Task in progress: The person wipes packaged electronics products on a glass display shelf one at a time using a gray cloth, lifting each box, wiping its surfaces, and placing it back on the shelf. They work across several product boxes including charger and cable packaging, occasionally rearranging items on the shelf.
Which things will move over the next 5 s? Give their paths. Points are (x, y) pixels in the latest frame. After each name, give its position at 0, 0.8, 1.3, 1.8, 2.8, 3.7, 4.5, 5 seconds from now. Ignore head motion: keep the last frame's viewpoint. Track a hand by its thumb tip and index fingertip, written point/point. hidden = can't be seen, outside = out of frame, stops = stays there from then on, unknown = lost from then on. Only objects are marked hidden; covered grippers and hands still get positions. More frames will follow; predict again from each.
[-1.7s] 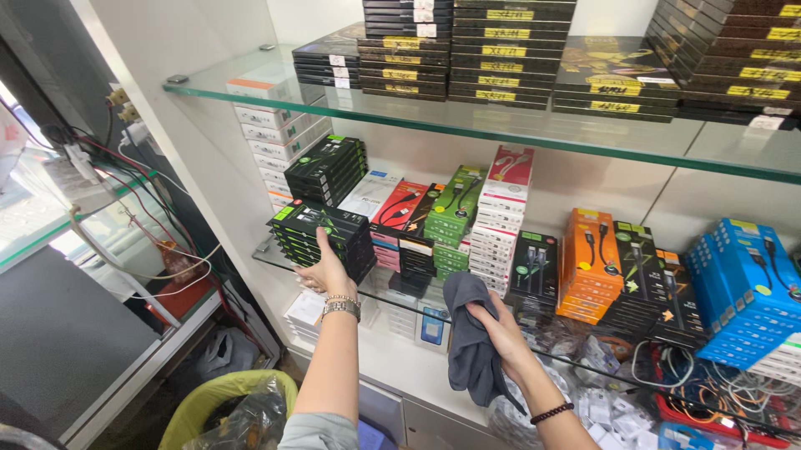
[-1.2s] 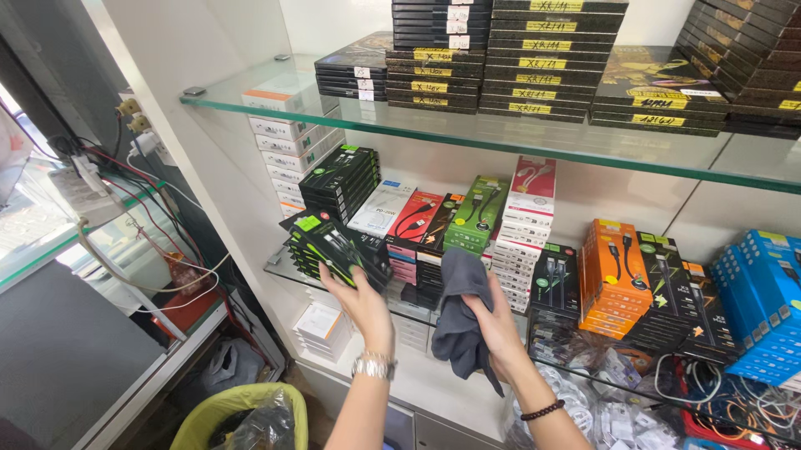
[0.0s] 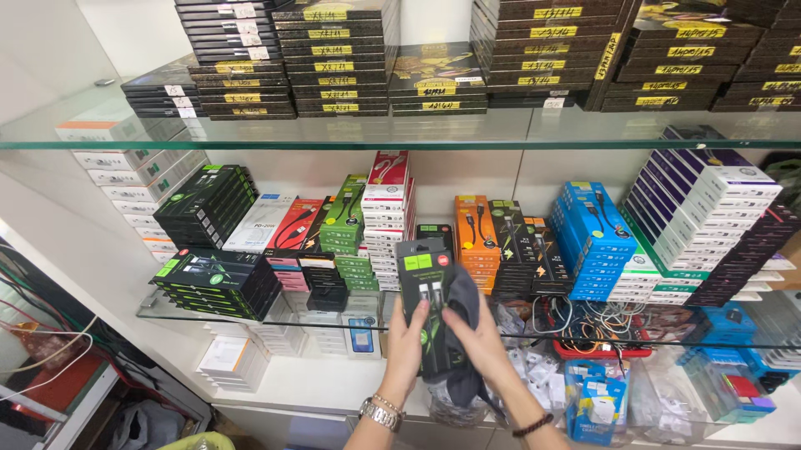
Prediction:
gray cloth: (463, 337) (486, 368) (450, 325) (404, 334) (482, 276) (476, 361) (489, 362) (431, 347)
black and green cable box: (428, 306) (436, 275) (433, 237) (433, 237) (433, 237) (433, 237) hidden hidden
black and green cable box: (209, 269) (209, 269) (209, 269) (210, 267) (439, 330) (444, 286) (434, 240) (434, 240)
left hand: (422, 301)/(420, 287) (432, 287)/(432, 290) (368, 302)/(361, 293) (224, 262)/(202, 288) (433, 330)/(434, 325) (443, 325)/(421, 308) (434, 262)/(442, 260) (283, 288)/(261, 303)
right hand: (446, 315)/(459, 285) (473, 324)/(474, 325) (430, 299)/(437, 285) (385, 306)/(388, 293) (464, 268)/(485, 243) (462, 322)/(470, 303) (480, 317)/(484, 306) (416, 305)/(418, 296)

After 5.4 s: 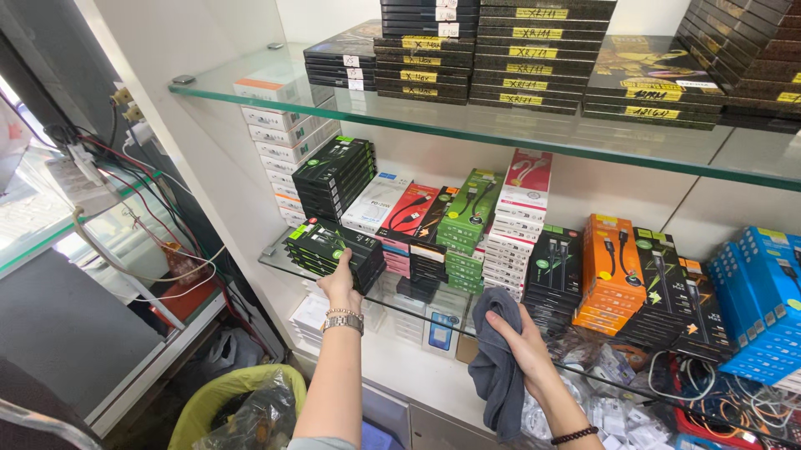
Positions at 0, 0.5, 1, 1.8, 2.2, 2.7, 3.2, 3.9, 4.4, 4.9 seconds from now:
gray cloth: (497, 363) (516, 375) (589, 395) (713, 371) (702, 422) outside (663, 395) (553, 397) (538, 362) (576, 358)
black and green cable box: (330, 243) (394, 281) (463, 294) (653, 401) (701, 404) (660, 331) (646, 324) (602, 274) stops
black and green cable box: hidden hidden hidden (454, 297) (454, 297) (454, 297) (454, 297) (454, 297) (459, 301) (532, 299)
left hand: (349, 238)/(330, 252) (416, 299)/(360, 311) (465, 300)/(422, 306) (635, 377)/(641, 376) (681, 424)/(665, 403) (631, 314)/(630, 315) (604, 312)/(619, 305) (526, 324)/(498, 297) (465, 312)/(425, 313) (528, 344)/(530, 321)
right hand: (490, 314)/(492, 304) (514, 325)/(514, 313) (591, 346)/(588, 329) (704, 362)/(733, 332) (698, 358)/(708, 329) (667, 405)/(664, 384) (631, 408)/(694, 368) (579, 333)/(575, 321) (584, 314)/(580, 305) (563, 381)/(604, 328)

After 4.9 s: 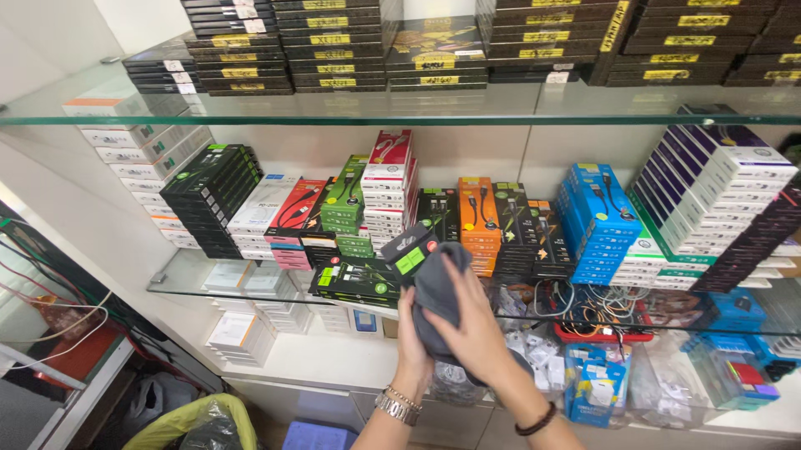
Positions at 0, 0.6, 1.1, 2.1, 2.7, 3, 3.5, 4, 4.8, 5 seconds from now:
gray cloth: (438, 294) (514, 330) (506, 358) (506, 342) (488, 332) (479, 324) (502, 308) (506, 312) (486, 366) (458, 325)
black and green cable box: (411, 256) (484, 306) (472, 283) (441, 218) (442, 205) (442, 205) (442, 205) (442, 205) (442, 205) hidden
black and green cable box: (354, 280) (354, 280) (354, 280) (354, 280) (354, 280) (360, 282) (447, 310) (478, 300) (457, 256) (438, 223)
left hand: (410, 295)/(415, 277) (491, 326)/(477, 300) (450, 258)/(462, 252) (442, 268)/(446, 232) (381, 290)/(352, 293) (354, 281)/(337, 293) (441, 295)/(448, 286) (485, 318)/(478, 305) (436, 269)/(406, 246) (434, 279)/(421, 249)
right hand: (435, 316)/(452, 262) (497, 277)/(507, 254) (490, 323)/(491, 305) (499, 293)/(500, 283) (496, 289)/(492, 274) (489, 281)/(480, 271) (455, 296)/(465, 243) (499, 269)/(494, 248) (481, 301)/(474, 304) (457, 249)/(447, 256)

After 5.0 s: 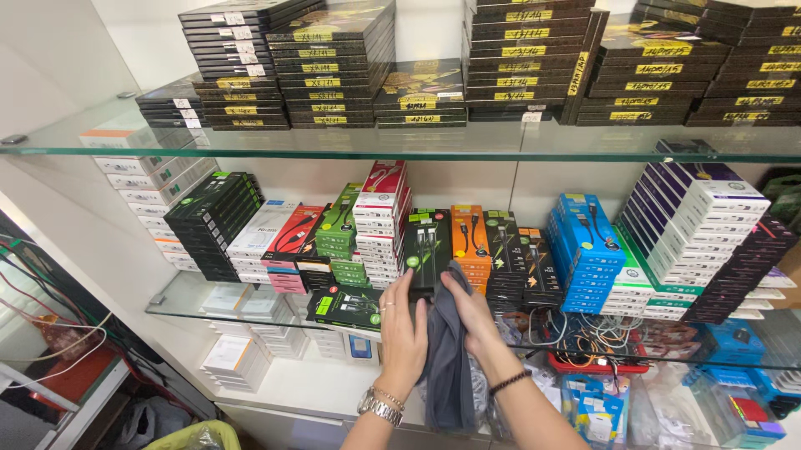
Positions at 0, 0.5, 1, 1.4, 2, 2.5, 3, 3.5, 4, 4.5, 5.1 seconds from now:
gray cloth: (447, 352) (466, 363) (476, 356) (469, 352) (492, 310) (519, 297) (520, 300) (488, 278) (470, 395) (468, 354) (484, 363)
black and green cable box: (427, 250) (430, 232) (430, 228) (430, 228) (430, 228) (430, 228) (430, 228) (430, 228) (430, 228) hidden hidden
black and green cable box: (344, 306) (344, 306) (344, 306) (344, 306) (346, 315) (464, 344) (481, 342) (451, 271) (439, 299) (430, 234) (430, 225)
left hand: (421, 305)/(408, 275) (431, 282)/(438, 247) (467, 324)/(451, 293) (447, 335)/(434, 308) (337, 308)/(332, 309) (457, 329)/(459, 315) (474, 324)/(478, 312) (451, 287)/(455, 276) (424, 288)/(404, 265) (442, 275)/(444, 246) (446, 260)/(442, 231)
right hand: (447, 275)/(438, 282) (476, 300)/(466, 309) (482, 309)/(467, 305) (482, 347)/(473, 344) (488, 308)/(500, 276) (505, 300)/(519, 287) (516, 291)/(514, 286) (480, 315)/(486, 297) (467, 339)/(458, 336) (474, 296)/(454, 309) (488, 311)/(471, 320)

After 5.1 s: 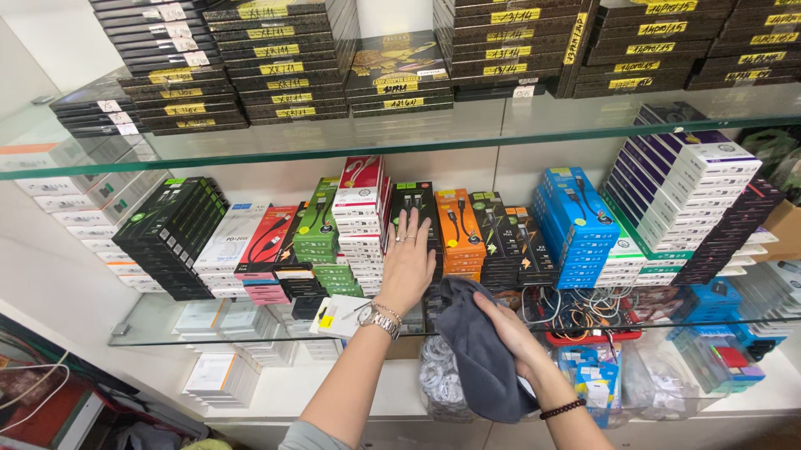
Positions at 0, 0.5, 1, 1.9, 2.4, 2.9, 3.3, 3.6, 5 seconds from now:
gray cloth: (482, 350) (533, 365) (516, 347) (498, 352) (440, 328) (496, 337) (517, 338) (500, 391) (490, 356)
white audio cable box: (340, 316) (340, 316) (340, 316) (340, 316) (377, 336) (474, 355) (507, 335) (469, 317) (416, 209)
left hand: (433, 250)/(426, 219) (418, 283)/(393, 269) (419, 279)/(393, 261) (405, 297)/(382, 274) (375, 336)/(366, 318) (466, 343)/(464, 326) (498, 353)/(495, 336) (450, 300)/(457, 291) (427, 236)/(405, 199)
right hand: (481, 297)/(464, 308) (509, 315)/(548, 275) (489, 301)/(524, 260) (499, 299)/(492, 296) (433, 336)/(441, 306) (503, 311)/(507, 292) (513, 308)/(504, 298) (486, 343)/(478, 335) (488, 316)/(483, 316)

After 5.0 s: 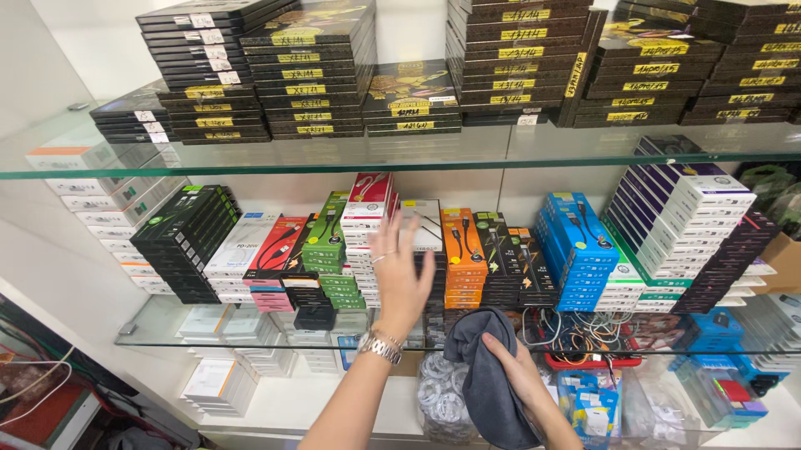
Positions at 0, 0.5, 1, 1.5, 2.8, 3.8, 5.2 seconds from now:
gray cloth: (488, 375) (465, 364) (507, 408) (552, 412) (459, 375) (424, 361) (434, 370)
small stack of red and white cable boxes: (368, 202) (372, 202) (504, 293) (559, 323) (554, 316) stops
tall stack of red and white cable boxes: (364, 271) (364, 271) (364, 271) (364, 271) (364, 271) (362, 242) (366, 263)
left hand: (431, 252)/(411, 216) (389, 235)/(362, 201) (483, 354)/(469, 305) (510, 352)/(523, 308) (385, 289)/(356, 273) (377, 282)/(361, 267) (346, 275)/(359, 273)
right hand: (488, 335)/(483, 335) (463, 322)/(458, 314) (507, 347)/(485, 348) (553, 359)/(531, 364) (446, 325)/(445, 319) (394, 316)/(408, 272) (393, 328)/(400, 282)

